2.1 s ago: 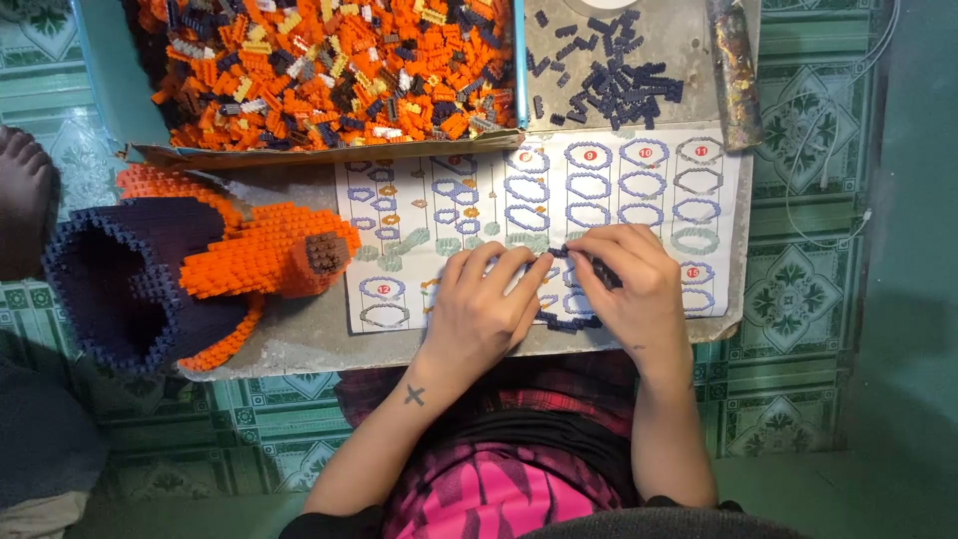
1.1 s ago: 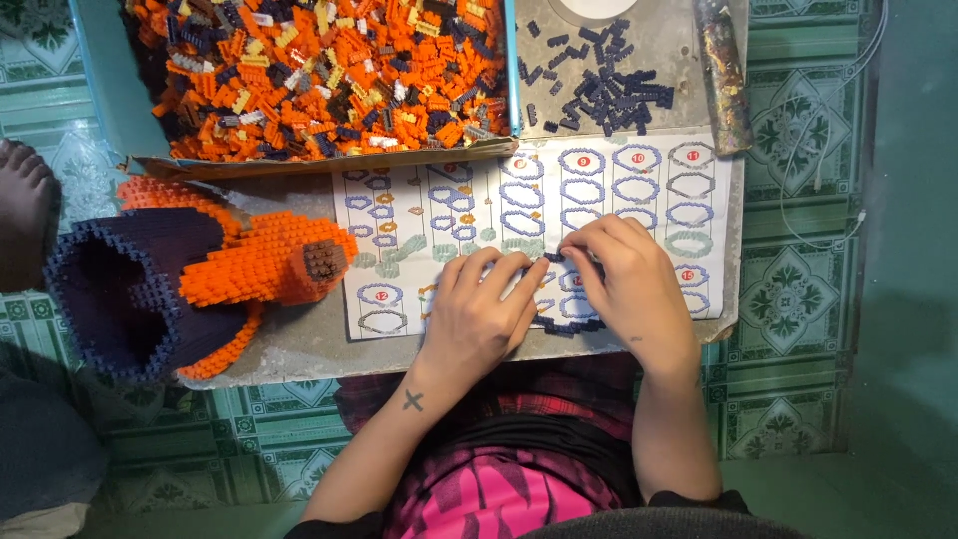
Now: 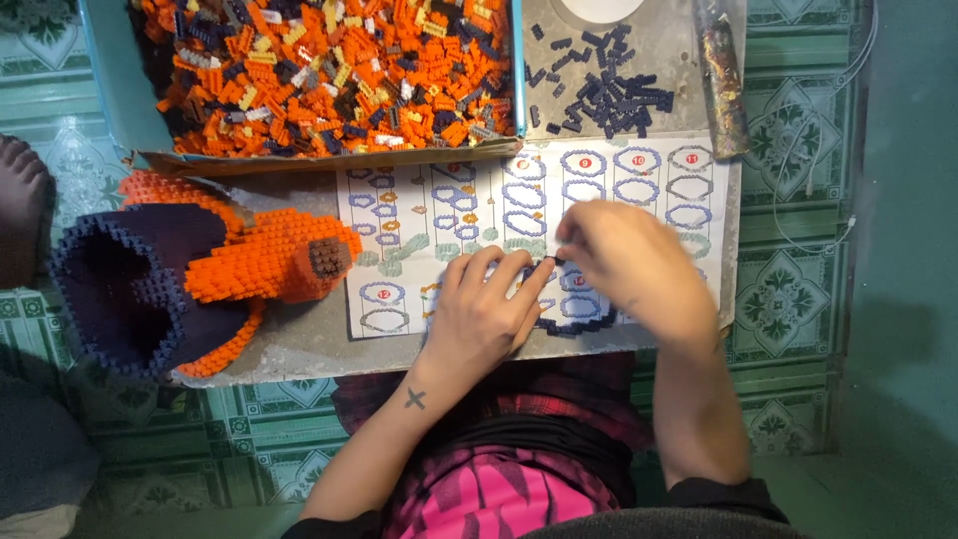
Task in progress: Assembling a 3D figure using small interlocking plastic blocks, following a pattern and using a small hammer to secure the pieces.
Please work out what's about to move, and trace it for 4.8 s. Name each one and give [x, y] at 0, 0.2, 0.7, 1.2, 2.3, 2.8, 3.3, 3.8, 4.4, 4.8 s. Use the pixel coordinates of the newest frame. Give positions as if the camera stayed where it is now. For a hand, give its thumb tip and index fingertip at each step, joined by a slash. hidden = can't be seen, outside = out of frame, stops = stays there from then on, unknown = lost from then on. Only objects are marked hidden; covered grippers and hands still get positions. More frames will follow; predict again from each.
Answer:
left hand: [543, 284]/[552, 259] [539, 298]/[548, 257] [533, 298]/[543, 256] [539, 291]/[549, 260] [538, 289]/[549, 258] [537, 288]/[549, 257] [553, 284]/[571, 251] [489, 314]/[500, 264] [283, 112]/outside [300, 90]/[274, 37]
right hand: [571, 245]/[571, 242] [561, 115]/[571, 99] [552, 163]/[560, 144] [573, 259]/[567, 255] [567, 263]/[556, 253] [594, 275]/[596, 263] [593, 270]/[594, 262] [599, 276]/[602, 258] [613, 281]/[608, 260] [612, 280]/[610, 257]

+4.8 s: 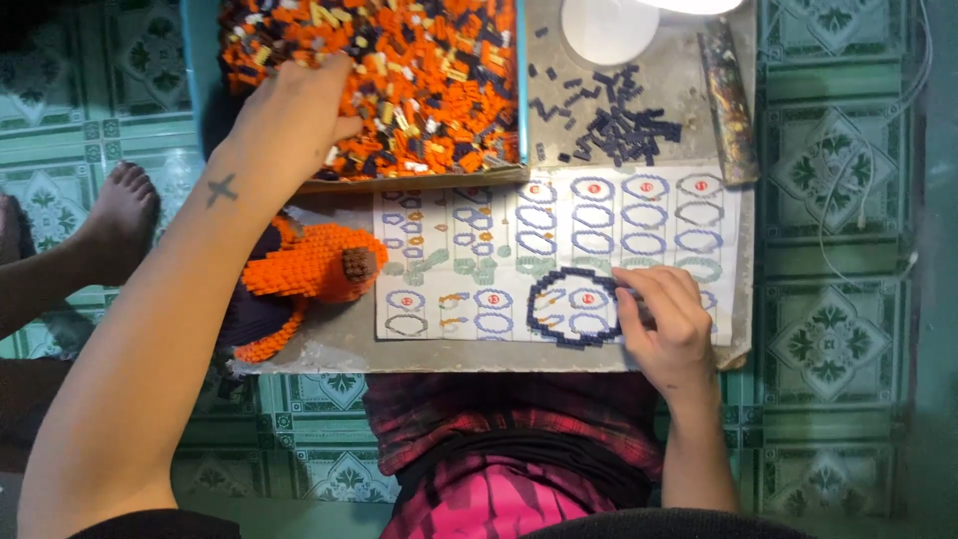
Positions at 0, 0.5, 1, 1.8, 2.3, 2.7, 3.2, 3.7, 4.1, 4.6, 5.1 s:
navy block ring: [576, 307] [581, 310] [586, 308] [578, 320] [578, 320] [578, 320] [578, 320] [578, 320] [578, 320] [586, 321] [570, 329]
left hand: [354, 124]/[337, 82] [363, 59]/[361, 61] [334, 78]/[349, 79] [425, 115]/[426, 117] [393, 106]/[404, 99] [394, 97]/[403, 100] [394, 98]/[402, 95] [426, 266]/[438, 232] [559, 351]/[568, 344] [589, 297]/[592, 269] [561, 310]/[567, 298]
right hand: [622, 296]/[618, 273] [625, 297]/[619, 275] [630, 287]/[623, 265] [620, 256]/[609, 235] [623, 256]/[613, 238] [621, 253]/[612, 236] [619, 250]/[610, 233] [623, 277]/[616, 254] [567, 371]/[572, 355] [628, 304]/[632, 303] [588, 307]/[594, 310]

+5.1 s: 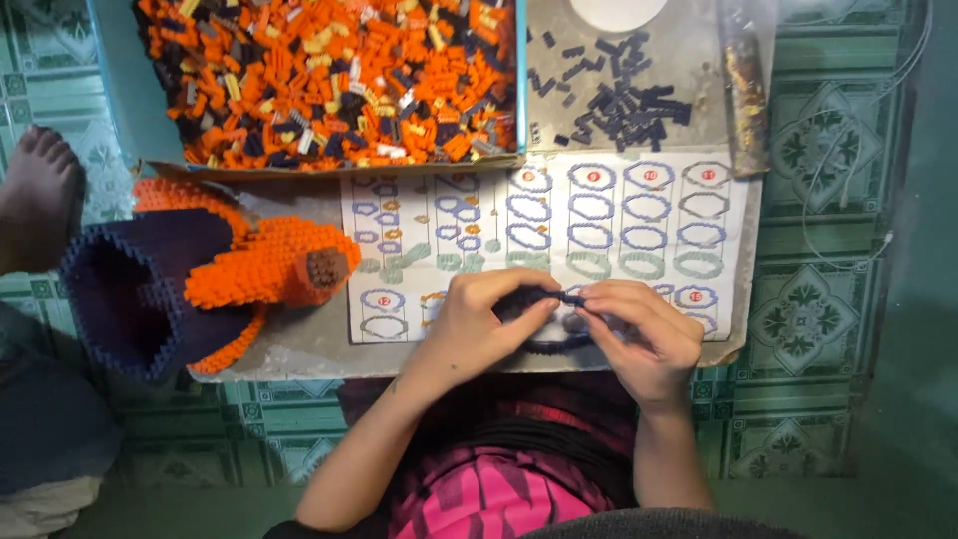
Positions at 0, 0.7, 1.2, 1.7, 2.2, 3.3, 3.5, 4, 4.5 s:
navy block ring: [554, 319] [540, 323] stops
right hand: [577, 300]/[584, 305] [558, 300]/[564, 300] [557, 299]/[564, 302] [561, 303]/[560, 302] [565, 304]/[565, 304] [560, 308]/[569, 297] stops

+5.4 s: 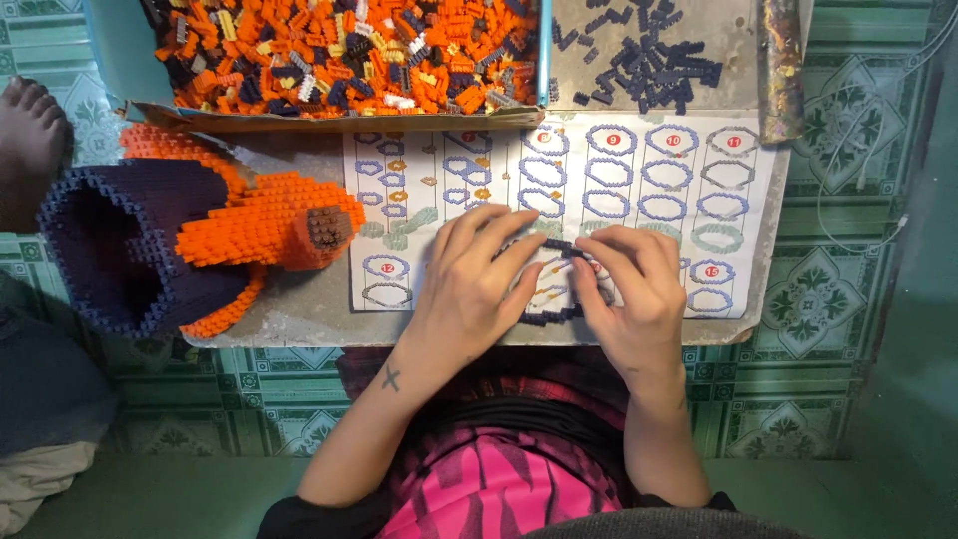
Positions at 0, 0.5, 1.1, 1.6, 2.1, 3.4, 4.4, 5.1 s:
navy block ring: [551, 281] [550, 277] [544, 281] [543, 293] [560, 302] [583, 283] [590, 284] [594, 302]
orange and navy block figure: [186, 235] [186, 235] [186, 235] [186, 235] [191, 248] [337, 287] [407, 269] [414, 264]
left hand: [539, 262]/[544, 235] [548, 295]/[535, 225] [545, 304]/[538, 240] [183, 341]/[13, 223] [180, 333]/[98, 184] [399, 357]/[305, 298] [447, 354]/[379, 264] [454, 365]/[327, 242]
right hand: [579, 253]/[578, 241] [551, 291]/[567, 239] [527, 342]/[551, 253] [533, 339]/[550, 264] [548, 344]/[565, 272] [560, 326]/[583, 264] [557, 320]/[549, 266] [565, 343]/[553, 282]

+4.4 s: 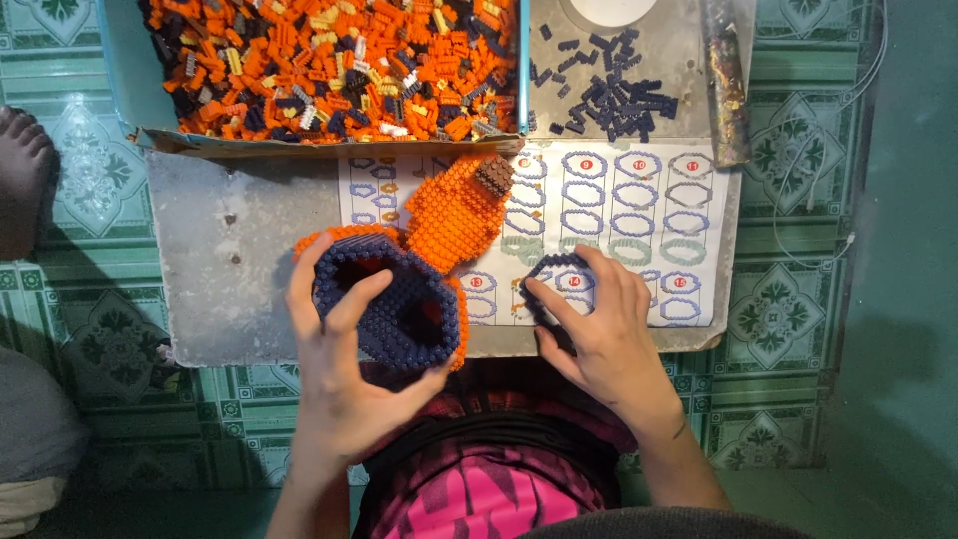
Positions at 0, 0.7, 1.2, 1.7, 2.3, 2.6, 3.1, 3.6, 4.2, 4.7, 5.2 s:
navy block ring: [570, 296] [575, 312] [510, 340] [408, 313] [411, 313] [412, 312] [416, 312] [414, 311] [417, 322] [424, 316] [432, 314]
left hand: [441, 363]/[381, 275] [448, 372]/[330, 256] [421, 360]/[343, 279] [405, 361]/[351, 289] [401, 360]/[352, 290] [403, 356]/[350, 286] [404, 358]/[356, 284] [404, 358]/[349, 286] [386, 358]/[350, 291] [396, 360]/[359, 294] [395, 356]/[356, 292]
right hand: [541, 331]/[533, 280] [549, 352]/[537, 294] [472, 384]/[466, 325] [380, 370]/[352, 301] [387, 365]/[354, 299] [384, 361]/[352, 293] [391, 362]/[358, 289] [387, 367]/[352, 295] [398, 365]/[419, 293] [420, 390]/[470, 289] [445, 381]/[494, 284]

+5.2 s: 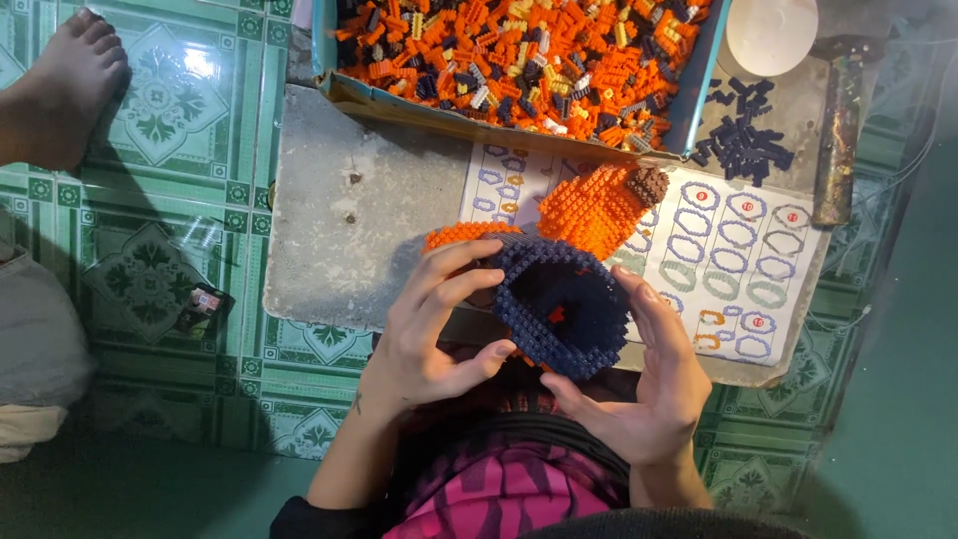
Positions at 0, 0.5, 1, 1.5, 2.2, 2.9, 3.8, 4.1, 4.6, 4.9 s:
navy block ring: [563, 308] [559, 307] [555, 304] [556, 306] [552, 305] [545, 303] [587, 321] [605, 332] [643, 368] [688, 380]
orange and navy block figure: [549, 269] [550, 267] [554, 267] [561, 267] [559, 267] [553, 265] [578, 278] [587, 286] [607, 305] [615, 301]
left hand: [513, 343]/[498, 273] [511, 340]/[496, 272] [507, 335]/[490, 268] [537, 362]/[534, 238] [532, 366]/[539, 244] [520, 360]/[508, 240] [565, 379]/[530, 270] [595, 391]/[547, 295] [615, 418]/[620, 352] [594, 402]/[602, 370]
right hand: [547, 376]/[641, 290] [546, 368]/[629, 291] [537, 362]/[622, 286] [538, 364]/[634, 278] [544, 367]/[610, 286] [584, 364]/[603, 346] [639, 371]/[656, 358] [649, 364]/[670, 349] [695, 408]/[723, 390] [739, 407]/[759, 392]

